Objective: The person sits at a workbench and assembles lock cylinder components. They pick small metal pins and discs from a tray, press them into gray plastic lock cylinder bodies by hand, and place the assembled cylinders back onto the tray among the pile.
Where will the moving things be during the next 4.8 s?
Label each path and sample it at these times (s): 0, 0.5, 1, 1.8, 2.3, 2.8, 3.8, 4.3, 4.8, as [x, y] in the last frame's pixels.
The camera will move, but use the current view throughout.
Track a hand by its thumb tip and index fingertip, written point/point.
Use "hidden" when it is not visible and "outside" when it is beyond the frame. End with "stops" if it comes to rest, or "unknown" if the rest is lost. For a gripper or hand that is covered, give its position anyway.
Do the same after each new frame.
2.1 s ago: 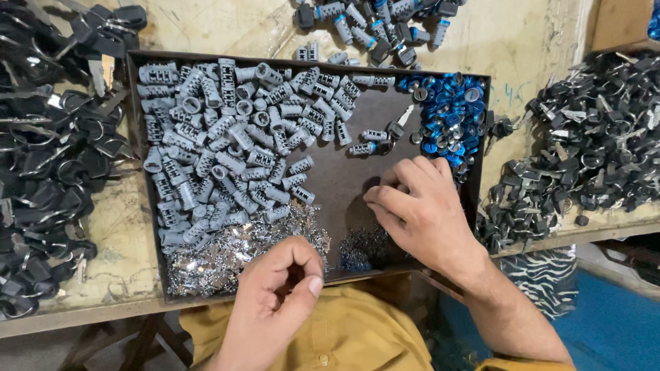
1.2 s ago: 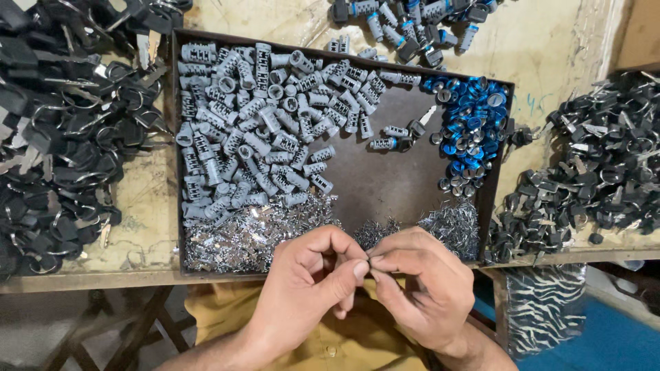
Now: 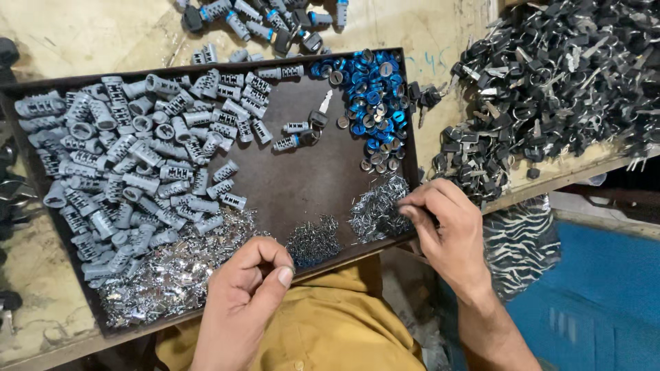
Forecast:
gray plastic lock cylinder: hidden hidden hidden hidden hidden hidden [310, 258] [307, 274] [301, 275]
small metal lock shutter piece: hidden [315, 271] [312, 269] [323, 269] [320, 260] [278, 260] [299, 272] hidden hidden
left hand: [286, 274]/[285, 274] [304, 266]/[305, 271] [301, 267]/[306, 270] [317, 266]/[315, 272] [314, 262]/[312, 265] [273, 263]/[270, 266] [293, 275]/[287, 277] [298, 282]/[279, 281] [300, 278]/[281, 279]
right hand: [407, 207]/[408, 202] [318, 278]/[327, 265] [313, 270]/[325, 262] [325, 270]/[337, 262] [323, 262]/[333, 256] [228, 154]/[211, 141] [322, 253]/[300, 244] [321, 263]/[290, 255] [313, 264]/[290, 257]

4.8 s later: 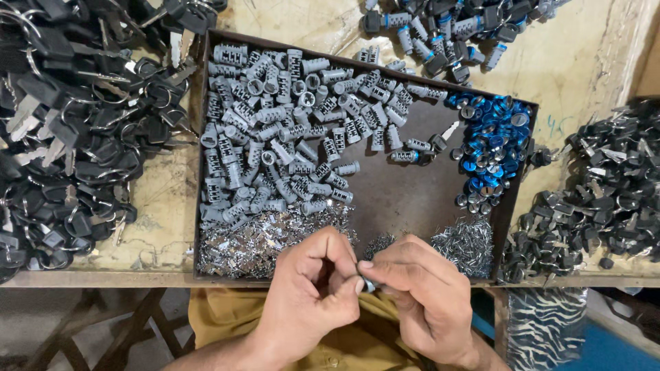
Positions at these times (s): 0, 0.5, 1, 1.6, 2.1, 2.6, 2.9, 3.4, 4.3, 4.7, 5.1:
gray plastic lock cylinder: [367, 283] [369, 275] [341, 272] [377, 276] [357, 264] [339, 252] [349, 269] [350, 271] [364, 293] [367, 305] [369, 314]
gray lock cylinder with blue cap: [404, 157] [404, 157] [404, 157] [404, 157] [404, 157] [412, 214] hidden hidden hidden hidden hidden
pair of black-headed keys on ring: [438, 142] [438, 142] [438, 142] [438, 142] [438, 142] [406, 234] [386, 282] [387, 269] [416, 274] [387, 295] [388, 301]
blue metal lock cap: hidden hidden hidden [383, 274] [367, 265] [350, 255] [357, 269] [361, 271] [375, 297] [374, 307] [376, 315]
left hand: [362, 286]/[344, 281] [357, 276]/[359, 267] [340, 276]/[337, 270] [374, 289]/[369, 280] [363, 274]/[364, 263] [348, 263]/[351, 246] [333, 268]/[361, 254] [352, 275]/[360, 254] [361, 288]/[373, 285] [374, 308]/[368, 284] [378, 320]/[379, 295]
right hand: [383, 277]/[370, 263] [362, 291]/[373, 256] [459, 165]/[462, 152] [390, 285]/[386, 263] [371, 300]/[389, 252] [413, 247]/[418, 227] [388, 290]/[387, 270] [376, 279]/[363, 245] [352, 328]/[386, 281] [390, 303]/[381, 274] [400, 296]/[377, 270]

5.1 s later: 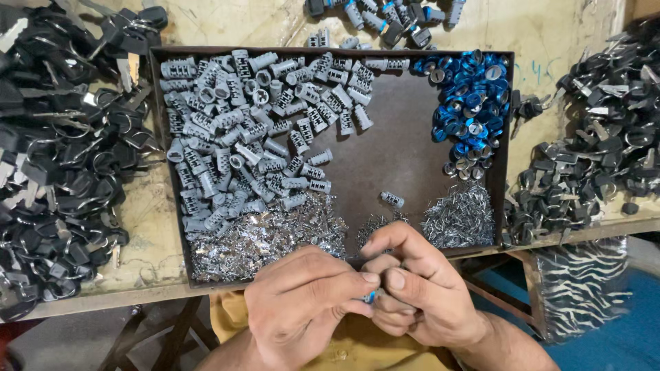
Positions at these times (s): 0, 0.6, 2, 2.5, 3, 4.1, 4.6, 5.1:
gray plastic lock cylinder: [363, 298] [341, 248] hidden hidden hidden hidden hidden hidden
pair of black-headed keys on ring: [386, 282] [369, 235] hidden hidden hidden hidden hidden hidden
blue metal lock cap: [370, 298] [355, 243] hidden hidden hidden hidden hidden hidden
small metal lock shutter piece: hidden hidden [330, 279] hidden hidden hidden [382, 265] [389, 268]
left hand: [375, 302]/[368, 277] [351, 289]/[322, 231] [324, 290]/[326, 279] [306, 253]/[296, 256] [359, 292]/[352, 291] [341, 273]/[337, 273] [373, 264]/[365, 271] [380, 268]/[375, 270]
right hand: [402, 276]/[376, 253] [367, 256]/[356, 216] [342, 284]/[344, 277] [396, 261]/[400, 253] [363, 297]/[379, 270] [394, 208]/[389, 193] [396, 268]/[393, 263] [402, 268]/[400, 264]

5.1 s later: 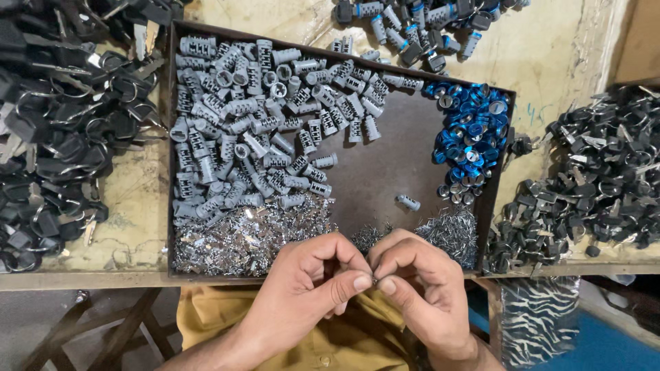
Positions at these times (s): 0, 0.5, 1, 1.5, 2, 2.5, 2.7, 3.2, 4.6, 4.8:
small metal lock shutter piece: [373, 280] [373, 283] [369, 281] [356, 276] [353, 289] [373, 282] [374, 283] [379, 286] [378, 274] [378, 273]
left hand: [365, 279]/[359, 281] [362, 289]/[357, 282] [361, 290]/[357, 281] [350, 281]/[349, 276] [347, 287]/[347, 290] [364, 279]/[365, 282] [366, 282]/[366, 284] [372, 283]/[372, 283] [370, 279]/[364, 273] [370, 277]/[370, 272]
right hand: [385, 282]/[384, 278] [381, 286]/[387, 280] [377, 282]/[385, 278] [442, 250]/[443, 230] [472, 242]/[475, 245] [378, 285]/[390, 280] [380, 284]/[392, 280] [386, 285]/[398, 281] [384, 276]/[394, 270] [387, 277]/[393, 268]

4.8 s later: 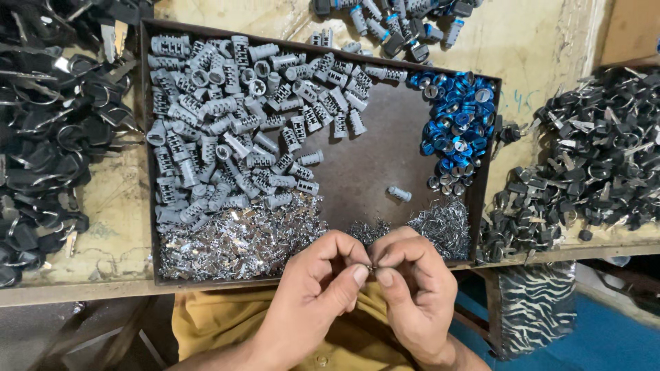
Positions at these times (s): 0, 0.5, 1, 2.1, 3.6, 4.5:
gray plastic lock cylinder: [399, 194] [399, 194] [399, 194] [438, 206] [357, 262] [359, 261]
small metal lock shutter piece: [372, 269] [373, 274] [374, 279] [354, 274] hidden hidden
left hand: [364, 273]/[363, 268] [366, 273]/[366, 274] [369, 286]/[364, 285] [348, 276]/[342, 280] [349, 274]/[354, 261] [355, 275]/[350, 269]
right hand: [381, 273]/[387, 263] [379, 275]/[386, 269] [371, 288]/[384, 269] [430, 214]/[432, 184] [346, 269]/[369, 259] [376, 267]/[364, 248]

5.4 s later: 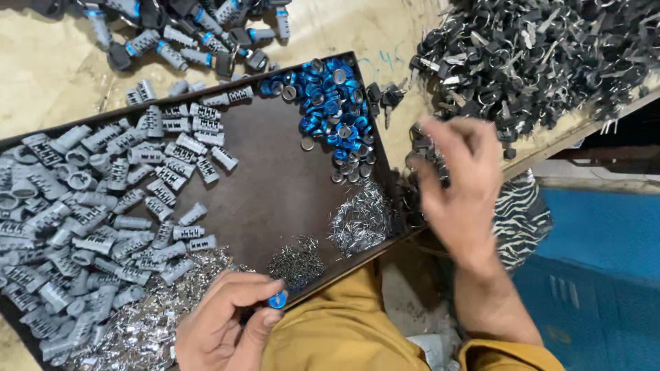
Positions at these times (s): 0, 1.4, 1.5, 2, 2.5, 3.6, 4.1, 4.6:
gray plastic lock cylinder: [270, 300] [268, 293] [268, 293] [255, 181] stops
blue metal lock cap: [277, 300] [279, 287] [279, 286] [258, 170] stops
pair of black-headed keys on ring: hidden [308, 287] [298, 278] [268, 149] stops
small metal lock shutter piece: hidden hidden hidden hidden hidden [270, 319] [281, 310] [311, 289]
left hand: [279, 305]/[273, 285] [282, 300]/[277, 284] [280, 293]/[264, 272] [203, 320]/[191, 315] [223, 324]/[208, 319] [267, 326]/[259, 325] [279, 315]/[267, 319] [301, 297]/[297, 300]
right hand: [409, 167]/[413, 134] [306, 281]/[311, 282] [303, 266]/[306, 263] [265, 255]/[244, 241] [270, 265]/[250, 259] [314, 219]/[308, 205] [305, 226]/[299, 218] [321, 288]/[321, 283]

